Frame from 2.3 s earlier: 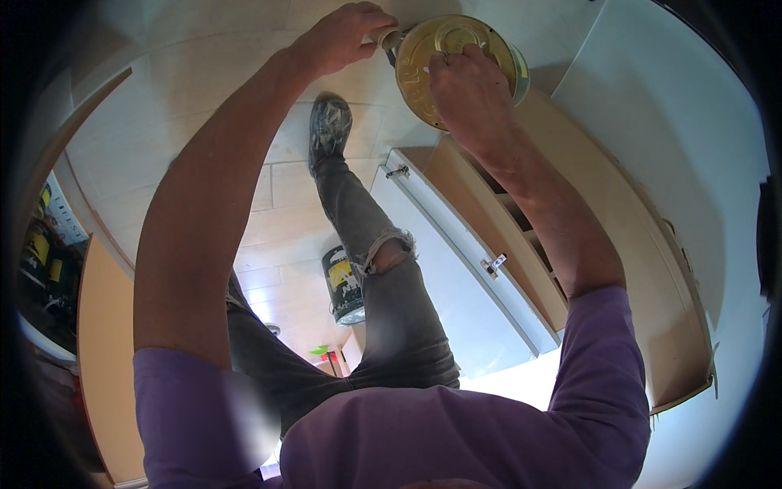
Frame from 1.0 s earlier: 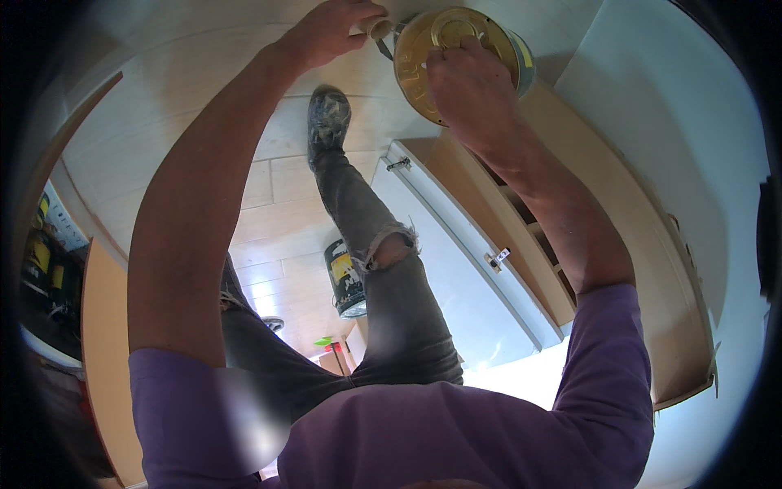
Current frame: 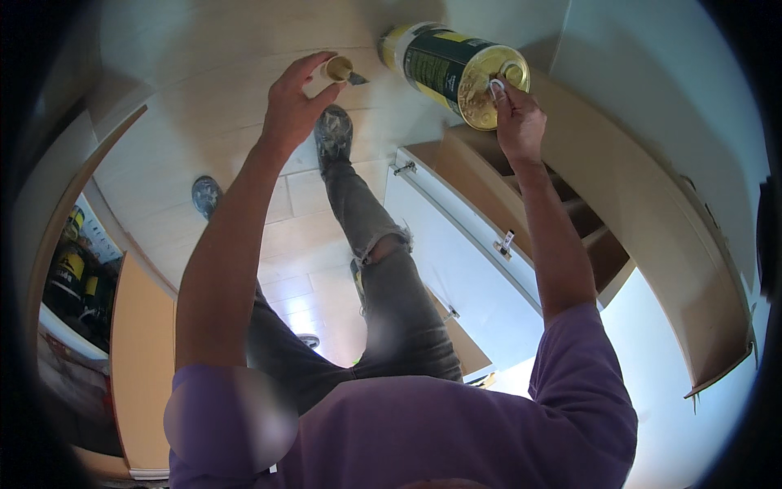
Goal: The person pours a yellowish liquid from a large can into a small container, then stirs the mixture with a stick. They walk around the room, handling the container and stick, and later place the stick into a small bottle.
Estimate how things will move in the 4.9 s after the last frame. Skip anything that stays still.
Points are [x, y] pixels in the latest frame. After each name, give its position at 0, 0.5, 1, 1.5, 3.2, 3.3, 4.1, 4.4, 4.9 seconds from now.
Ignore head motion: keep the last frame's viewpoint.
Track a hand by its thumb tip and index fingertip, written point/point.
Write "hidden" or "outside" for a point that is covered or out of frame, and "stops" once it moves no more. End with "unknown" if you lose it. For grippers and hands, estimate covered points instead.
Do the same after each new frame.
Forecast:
large green and yellow can with gold lid: [467, 76] [466, 74] [471, 74] [462, 65] [475, 74] [475, 74] [461, 58] [468, 75] [422, 162]
small cup: [331, 73] [234, 123] [147, 240] [47, 325] hidden hidden hidden hidden hidden
left hand: [339, 84]/[332, 53] [251, 135]/[225, 110] [157, 243]/[132, 237] [45, 316]/[43, 318] [288, 327]/[247, 318] [287, 325]/[245, 317] [296, 315]/[247, 317] [291, 312]/[241, 316] [282, 318]/[235, 314]
right hand: [497, 87]/[500, 76] [504, 73]/[511, 68] [484, 90]/[510, 68] [473, 99]/[489, 75] [390, 194]/[421, 157] [406, 169]/[438, 136] [469, 59]/[474, 61] [474, 77]/[477, 84] [436, 164]/[440, 165]

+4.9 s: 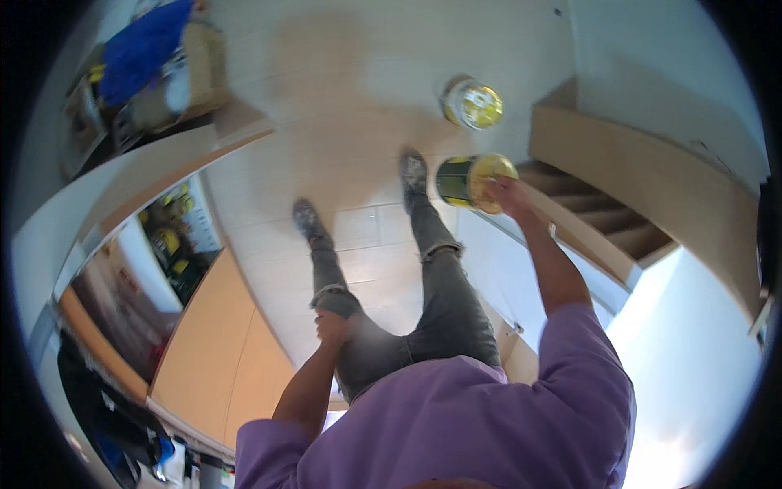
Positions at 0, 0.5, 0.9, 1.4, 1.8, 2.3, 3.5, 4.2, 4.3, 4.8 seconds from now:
large green and yellow can with gold lid: [477, 182] [458, 168] [456, 159] [447, 140] stops
wooden cabinet door with white inner face: [153, 189] [153, 189] [153, 189] [153, 189] [153, 189] [167, 148] hidden hidden hidden hidden
left hand: [355, 317]/[312, 309] [350, 324]/[304, 310] [347, 324]/[303, 309] [345, 323]/[302, 309] [316, 281]/[297, 261] [196, 172]/[166, 156] [351, 336]/[341, 305] [427, 399]/[434, 384] [444, 409]/[450, 396] [513, 462]/[490, 458]
right hand: [487, 184]/[492, 188] [460, 183]/[462, 183] [456, 170]/[459, 168] [437, 150]/[440, 148] [436, 238]/[441, 227] [477, 316]/[445, 310] [345, 389]/[336, 379] [331, 390]/[324, 381] [345, 400]/[338, 391] [426, 482]/[445, 472]

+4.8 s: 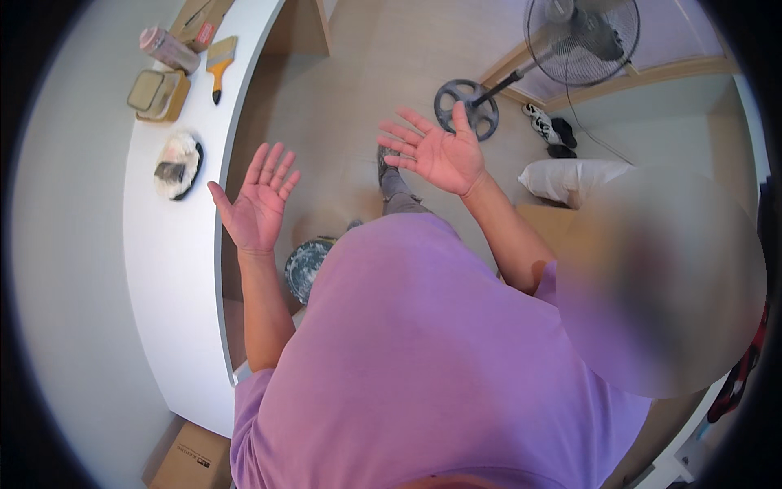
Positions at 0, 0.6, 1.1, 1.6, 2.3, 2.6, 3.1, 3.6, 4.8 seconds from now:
wide paintbrush with orange handle: [220, 64] [220, 64] [219, 71] [242, 18] outside [212, 3] [212, 3] hidden hidden
thin black paintbrush: [199, 11] [199, 11] [199, 11] [199, 11] [199, 11] [194, 21] outside [349, 152] hidden
left hand: [205, 183]/[267, 146] [291, 53]/[305, 61] [224, 102]/[209, 109] [244, 45]/[235, 45] [222, 3]/[215, 10] [204, 24]/[213, 24] [261, 8]/[263, 13] [360, 151]/[363, 156] [622, 373]/[629, 360]
right hand: [462, 102]/[397, 111] [413, 61]/[410, 63] [472, 178]/[477, 178] [452, 99]/[454, 104] [434, 77]/[438, 82] [422, 37]/[426, 44] [341, 13]/[337, 15] [354, 133]/[346, 152] [449, 383]/[445, 381]

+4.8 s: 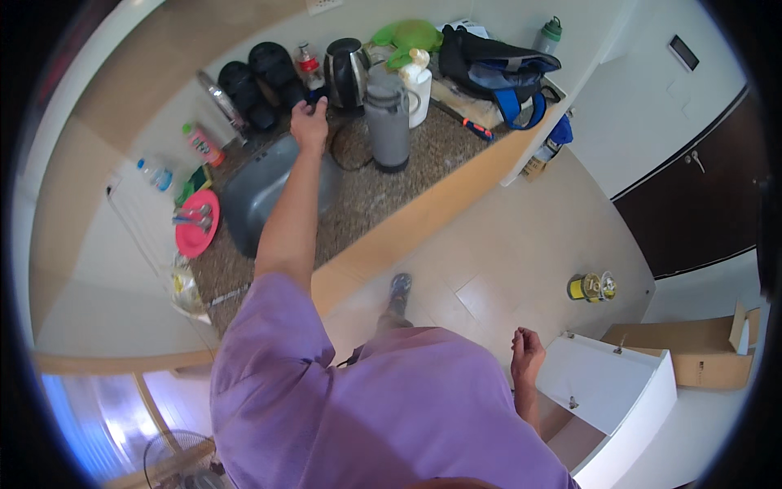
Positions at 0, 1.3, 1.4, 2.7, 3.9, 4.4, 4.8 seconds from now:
thin black paintbrush: hidden hidden hidden hidden [131, 296] [137, 328] [112, 349]
cut plastic bottle base with red label: [312, 73] [307, 49] [305, 61] [210, 321] [221, 315] [216, 318] [174, 339]
clear cut-off plastic bottle top: [305, 55] [303, 53] [302, 53] [195, 308] [212, 297] [215, 298] [188, 320]
left hand: [323, 97]/[301, 101] [318, 48]/[289, 42] [315, 59]/[287, 49] [224, 309]/[198, 305] [237, 307]/[218, 305] [233, 311]/[210, 309] [190, 325]/[167, 329]
right hand: [517, 333]/[517, 331] [507, 272]/[507, 274] [507, 270]/[507, 273] [191, 316]/[195, 290] [108, 264]/[126, 277] [124, 303]/[143, 304] [123, 327]/[127, 332]

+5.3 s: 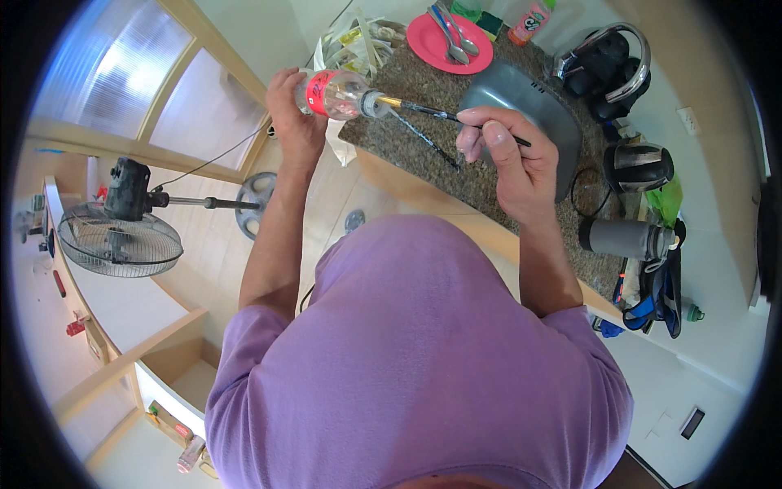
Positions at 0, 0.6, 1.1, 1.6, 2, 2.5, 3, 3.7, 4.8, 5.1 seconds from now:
thin black paintbrush: [450, 117] [456, 56] [458, 22] [454, 51] [450, 82] [388, 121] [378, 125] [371, 138] hidden hidden
cut plastic bottle base with red label: [315, 93] [360, 118] [378, 119] [346, 130] [339, 123] [346, 138] [346, 146] [355, 140] [378, 131] [378, 128]
clear cut-off plastic bottle top: [360, 100] [369, 91] [418, 44] [423, 102] [423, 102] [423, 102] [423, 102] [423, 102] [413, 93] [412, 98]
left hand: [330, 97]/[303, 74] [377, 129]/[360, 102] [392, 139]/[374, 108] [358, 136]/[345, 106] [350, 135]/[334, 102] [359, 153]/[348, 117] [353, 160]/[345, 127] [376, 163]/[362, 130] [388, 150]/[377, 115] [387, 149]/[377, 119]
right hand: [490, 128]/[462, 115] [462, 67]/[453, 63] [419, 34]/[434, 37] [434, 83]/[437, 80] [471, 71]/[449, 73] [374, 124]/[376, 117] [383, 130]/[381, 119] [419, 102]/[425, 81] [414, 95]/[414, 86] [413, 96]/[416, 91]

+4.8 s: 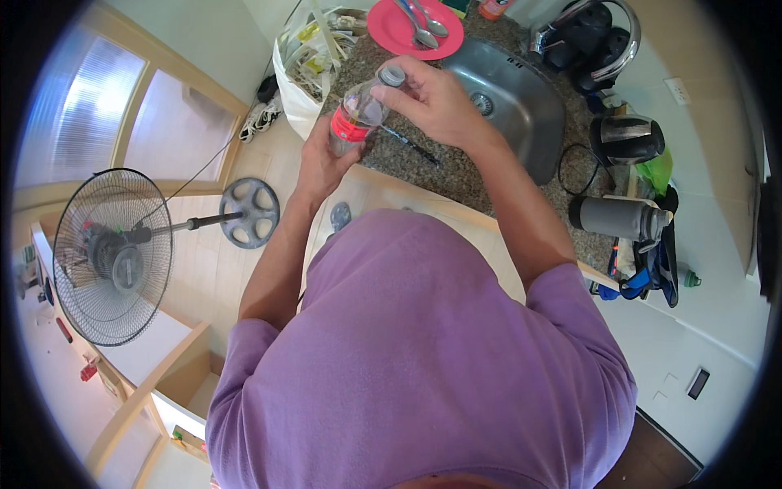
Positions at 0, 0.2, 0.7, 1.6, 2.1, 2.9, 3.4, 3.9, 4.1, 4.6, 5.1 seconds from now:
cut plastic bottle base with red label: [348, 130] [348, 126] [350, 121] [355, 118] [359, 116] [362, 118] [357, 117] [357, 122] stops
clear cut-off plastic bottle top: [379, 89] [380, 93] [371, 94] [373, 100] [381, 95] [378, 109] [371, 109] [371, 116] [373, 114] [377, 114] [380, 115]
left hand: [361, 147]/[345, 113] [360, 147]/[345, 117] [373, 133]/[343, 92] [386, 137]/[356, 90] [387, 133]/[359, 89] [391, 130]/[368, 87] [388, 129]/[362, 89] [386, 134]/[362, 91] stops
right hand: [380, 92]/[379, 81] [380, 91]/[383, 85] [367, 93]/[370, 78] [368, 117]/[367, 88] [379, 88]/[376, 77] [375, 109]/[372, 88] [369, 113]/[370, 93] [367, 127]/[360, 100] [369, 127]/[365, 100] [366, 124]/[370, 100] [369, 120]/[373, 100]

